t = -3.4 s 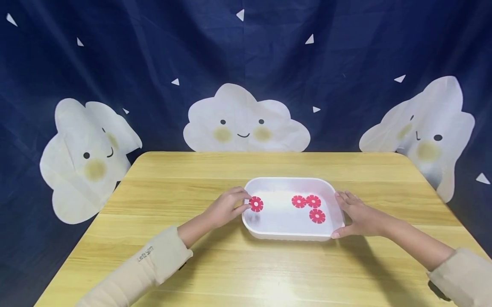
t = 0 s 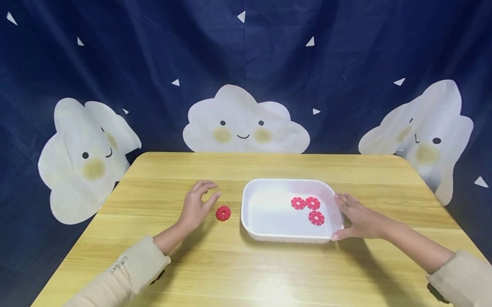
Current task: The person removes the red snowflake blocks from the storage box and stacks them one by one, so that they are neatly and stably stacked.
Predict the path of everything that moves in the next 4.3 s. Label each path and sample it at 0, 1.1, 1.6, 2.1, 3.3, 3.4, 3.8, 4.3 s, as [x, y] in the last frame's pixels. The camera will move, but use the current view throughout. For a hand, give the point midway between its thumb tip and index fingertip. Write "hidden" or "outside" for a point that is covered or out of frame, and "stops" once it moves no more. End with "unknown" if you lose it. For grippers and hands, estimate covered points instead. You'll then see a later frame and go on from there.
red snowflake block: [298, 203] [298, 203] [298, 203] [298, 203] [300, 206] [299, 209] [288, 212] [276, 213]
left hand: [218, 191] [275, 178] [293, 182] [298, 188] [292, 208] [291, 210] [282, 211] [273, 210]

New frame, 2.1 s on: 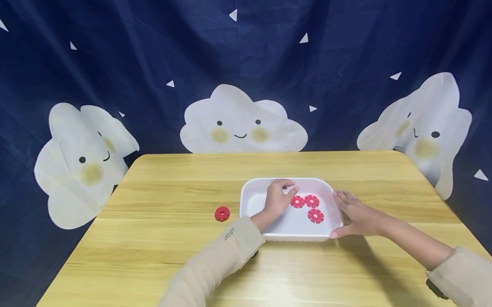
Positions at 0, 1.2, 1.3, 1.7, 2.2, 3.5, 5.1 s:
red snowflake block: [298, 201] [298, 205] [297, 208] [287, 211] [275, 212] [259, 208] [224, 213]
left hand: [296, 187] [291, 207] [290, 209] [281, 210] [271, 209] [254, 207] [217, 215]

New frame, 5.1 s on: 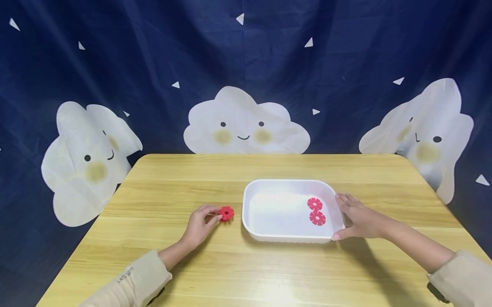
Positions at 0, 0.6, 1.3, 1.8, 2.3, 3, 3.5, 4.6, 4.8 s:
left hand: [220, 215] [218, 215] [218, 216] [218, 216] [216, 216] [232, 196] [252, 195] [298, 197] [305, 205]

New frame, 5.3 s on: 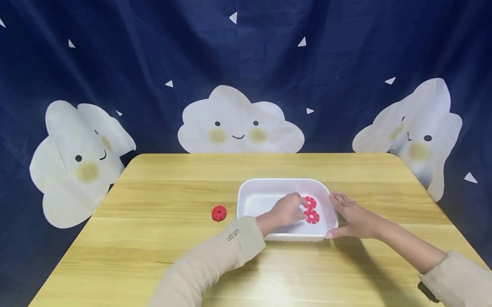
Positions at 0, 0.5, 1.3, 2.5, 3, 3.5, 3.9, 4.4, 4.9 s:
red snowflake block: [311, 217] [312, 217] [311, 220] [288, 220] [274, 217] [264, 213] [254, 208] [239, 202] [227, 202]
left hand: [306, 213] [305, 218] [302, 220] [281, 219] [269, 217] [259, 215] [248, 209] [234, 203] [221, 204]

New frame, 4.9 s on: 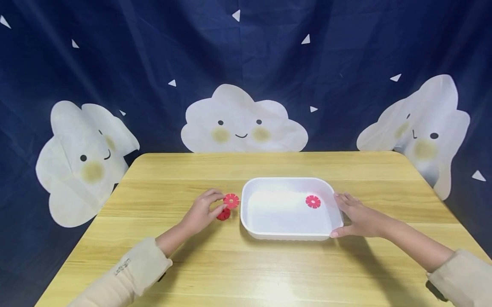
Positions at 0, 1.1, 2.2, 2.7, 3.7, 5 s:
red snowflake block: [231, 201] [223, 211] stops
left hand: [224, 203] [217, 213] [215, 212] [217, 214] [238, 192] [310, 193]

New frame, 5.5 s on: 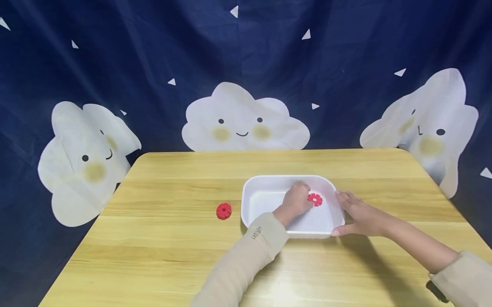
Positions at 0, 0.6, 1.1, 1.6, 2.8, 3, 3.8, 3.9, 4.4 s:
red snowflake block: [314, 200] [315, 200] [307, 205] [299, 208] [277, 215] [274, 214] [250, 201] [245, 198] [225, 199]
left hand: [311, 198] [308, 201] [301, 208] [293, 210] [274, 216] [271, 215] [246, 202] [241, 200] [221, 201]

